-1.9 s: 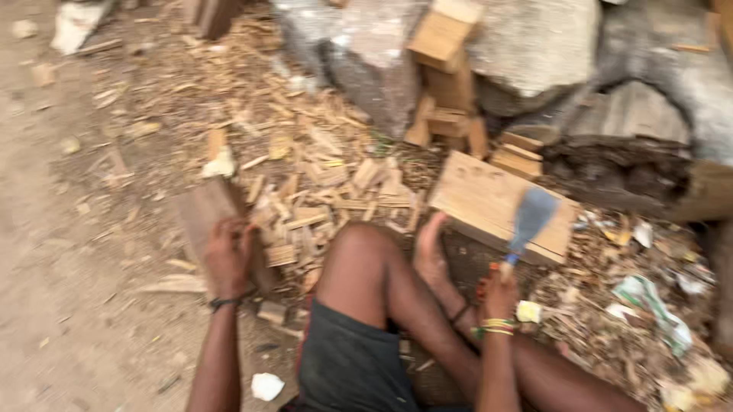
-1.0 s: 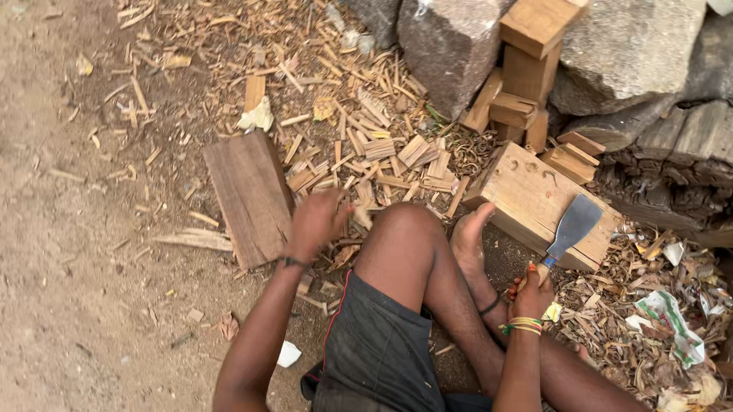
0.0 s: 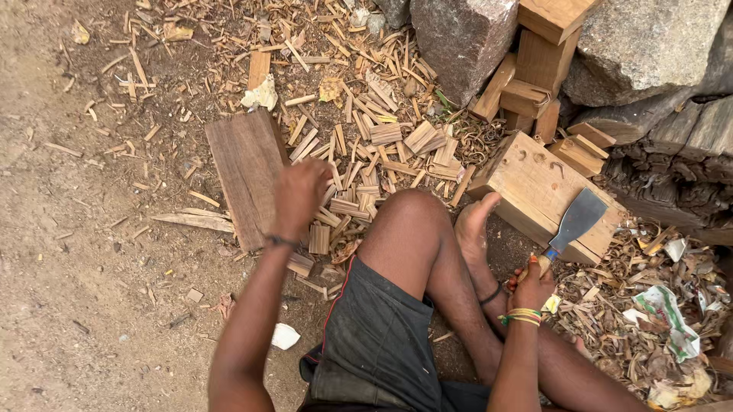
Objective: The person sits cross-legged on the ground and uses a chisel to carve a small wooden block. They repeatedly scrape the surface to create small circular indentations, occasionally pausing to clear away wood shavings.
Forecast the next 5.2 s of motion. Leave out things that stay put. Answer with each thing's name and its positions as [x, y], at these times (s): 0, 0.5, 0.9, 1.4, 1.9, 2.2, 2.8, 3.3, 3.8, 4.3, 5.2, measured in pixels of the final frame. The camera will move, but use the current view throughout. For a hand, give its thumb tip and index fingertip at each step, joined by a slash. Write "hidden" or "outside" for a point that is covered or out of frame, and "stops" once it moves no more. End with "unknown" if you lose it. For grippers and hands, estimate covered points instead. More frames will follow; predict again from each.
wide-blade chisel with wooden handle: [559, 243] [562, 245] [560, 243] [562, 254] [578, 276] [566, 268] [568, 270] [556, 288] [549, 281] [545, 278] [537, 263]
small thin wooden strip: hidden hidden hidden [358, 201] [550, 200] [564, 203] [574, 196] [585, 189] stops
left hand: [330, 169]/[330, 170] [309, 176]/[318, 169] [305, 189]/[312, 182] [361, 201]/[357, 190] [536, 210]/[525, 201] [559, 207]/[541, 202] [579, 194]/[552, 184] [608, 296]/[612, 274] [600, 291]/[576, 276] [597, 290]/[574, 271] [589, 271]/[565, 259]
right hand: [533, 257]/[532, 264] [537, 259]/[533, 264] [535, 260]/[532, 265] [535, 271]/[532, 276] [556, 295]/[549, 296] [544, 288]/[538, 288] [544, 287]/[537, 288] [555, 309]/[538, 304] [545, 301]/[524, 301] [538, 301]/[522, 297] [522, 290]/[510, 289]

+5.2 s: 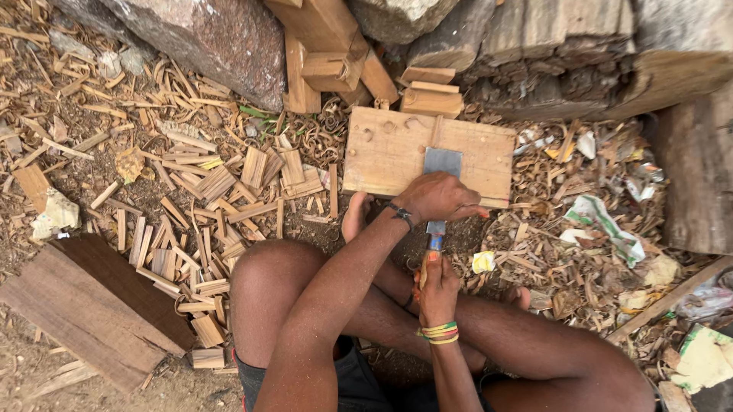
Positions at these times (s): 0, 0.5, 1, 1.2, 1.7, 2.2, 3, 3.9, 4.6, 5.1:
wide-blade chisel with wooden handle: [436, 225] [442, 206] [469, 204] [494, 210] [455, 249] [452, 247] [438, 234] [448, 197] [464, 232] [465, 231]
left hand: [485, 215]/[462, 207] [488, 184]/[472, 177] [466, 206]/[459, 180] [478, 223]/[474, 193] [498, 245]/[474, 233] [495, 239]/[478, 228] [485, 221]/[470, 220] [490, 180]/[478, 175] [431, 170]/[426, 142] [423, 156]/[415, 138]
right hand: [434, 260]/[423, 263] [438, 232]/[427, 245] [472, 232]/[454, 235] [493, 243]/[475, 248] [461, 272]/[446, 279] [459, 269]/[444, 276] [437, 264]/[425, 272] [450, 221]/[437, 235] [458, 259]/[450, 268] [463, 264]/[455, 264]

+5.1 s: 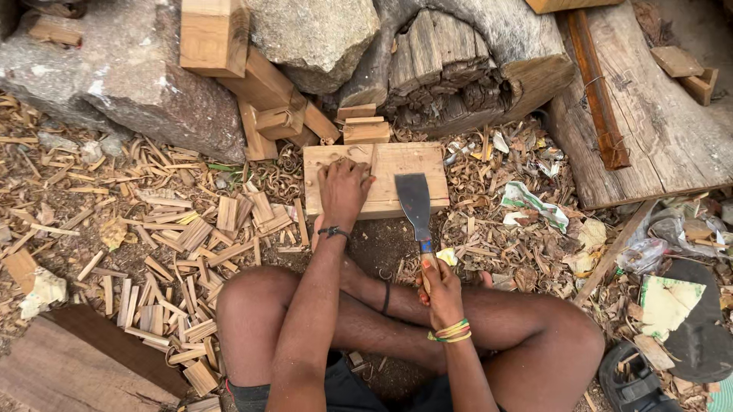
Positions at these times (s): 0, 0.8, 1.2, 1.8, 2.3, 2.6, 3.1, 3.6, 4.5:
wide-blade chisel with wooden handle: [423, 233] [419, 246] [414, 242] [409, 239] [399, 217] [397, 204] [423, 234] [422, 242] [419, 240]
left hand: [373, 180]/[364, 167] [445, 234]/[443, 207] [442, 225]/[431, 216] [436, 215]/[424, 214] [428, 195]/[414, 197] [423, 181]/[407, 183] [451, 214]/[433, 213] [448, 220]/[429, 222] [446, 218]/[426, 221]
right hand: [427, 262]/[422, 265] [426, 266]/[416, 267] [428, 264]/[415, 267] [422, 264]/[411, 271] [408, 244]/[398, 250] [405, 227]/[396, 236] [433, 251]/[424, 256] [435, 261]/[424, 266] [433, 259]/[422, 266]

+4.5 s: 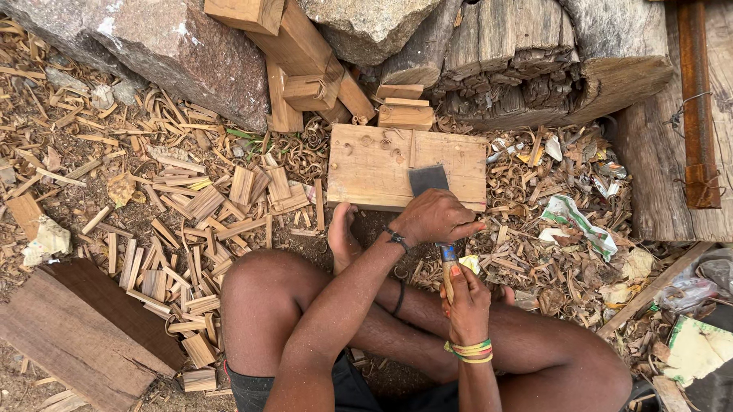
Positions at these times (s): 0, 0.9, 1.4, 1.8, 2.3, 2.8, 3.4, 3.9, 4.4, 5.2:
wide-blade chisel with wooden handle: [446, 245] [432, 235] [431, 203] [433, 206] [456, 227] [452, 225] [458, 238] [446, 251] [440, 246] [428, 239]
small thin wooden strip: [412, 149] [412, 149] [412, 149] [412, 149] hidden hidden [417, 165] [413, 152] stops
left hand: [482, 228]/[458, 226] [473, 224]/[456, 219] [473, 193]/[446, 190] [463, 192]/[450, 188] [412, 184]/[406, 159] [411, 190]/[404, 166] [420, 181]/[406, 161] [479, 244]/[480, 212] [473, 237]/[460, 227] [466, 221]/[450, 221]
right hand: [457, 268]/[443, 272] [437, 262]/[428, 269] [434, 235]/[423, 239] [438, 225]/[427, 229] [455, 254]/[448, 255] [442, 252]/[440, 255] [448, 267]/[445, 269] [454, 274]/[441, 276] [448, 272]/[437, 275] [430, 267]/[421, 276]

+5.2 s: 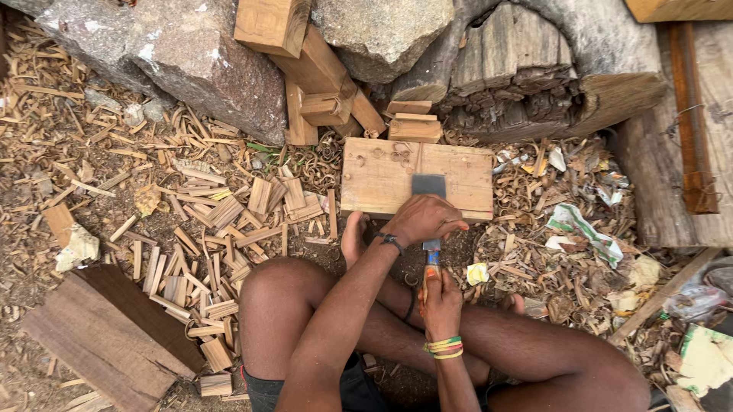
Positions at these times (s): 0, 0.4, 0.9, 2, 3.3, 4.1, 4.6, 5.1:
wide-blade chisel with wooden handle: [432, 245] [431, 228] [437, 211] [441, 247] [448, 243] [451, 252] [441, 248] [430, 237]
left hand: [467, 227]/[452, 228] [467, 208]/[458, 207] [474, 196]/[467, 192] [479, 234]/[460, 228] [417, 192]/[413, 169] [481, 245]/[482, 205] [471, 224]/[464, 223] [459, 213]/[457, 215]
right hand: [434, 273]/[425, 281] [432, 253]/[423, 262] [444, 240]/[434, 242] [446, 275]/[437, 283] [444, 268]/[440, 274] [457, 275]/[445, 280] [448, 277]/[437, 282] [432, 266]/[424, 273]

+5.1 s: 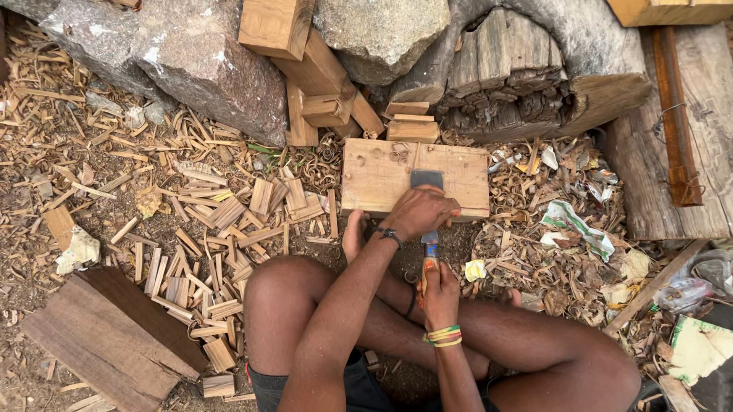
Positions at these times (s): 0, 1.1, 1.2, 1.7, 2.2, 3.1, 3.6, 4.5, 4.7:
wide-blade chisel with wooden handle: [429, 237] [434, 210] [458, 211] [445, 229] [447, 225] [443, 216] [445, 225] stops
left hand: [456, 213]/[455, 215] [450, 198]/[453, 184] [441, 197]/[436, 175] [412, 180]/[394, 162] [332, 165]/[323, 164] outside [346, 221]/[344, 215] [154, 250]/[154, 243] [156, 239]/[144, 233]
right hand: [432, 265]/[424, 272] [439, 230]/[429, 233] [459, 235]/[445, 238] [441, 254]/[435, 262] [443, 253]/[439, 261] [432, 237]/[428, 240] [437, 250]/[426, 248] [432, 250]/[431, 249] [430, 251]/[430, 250]

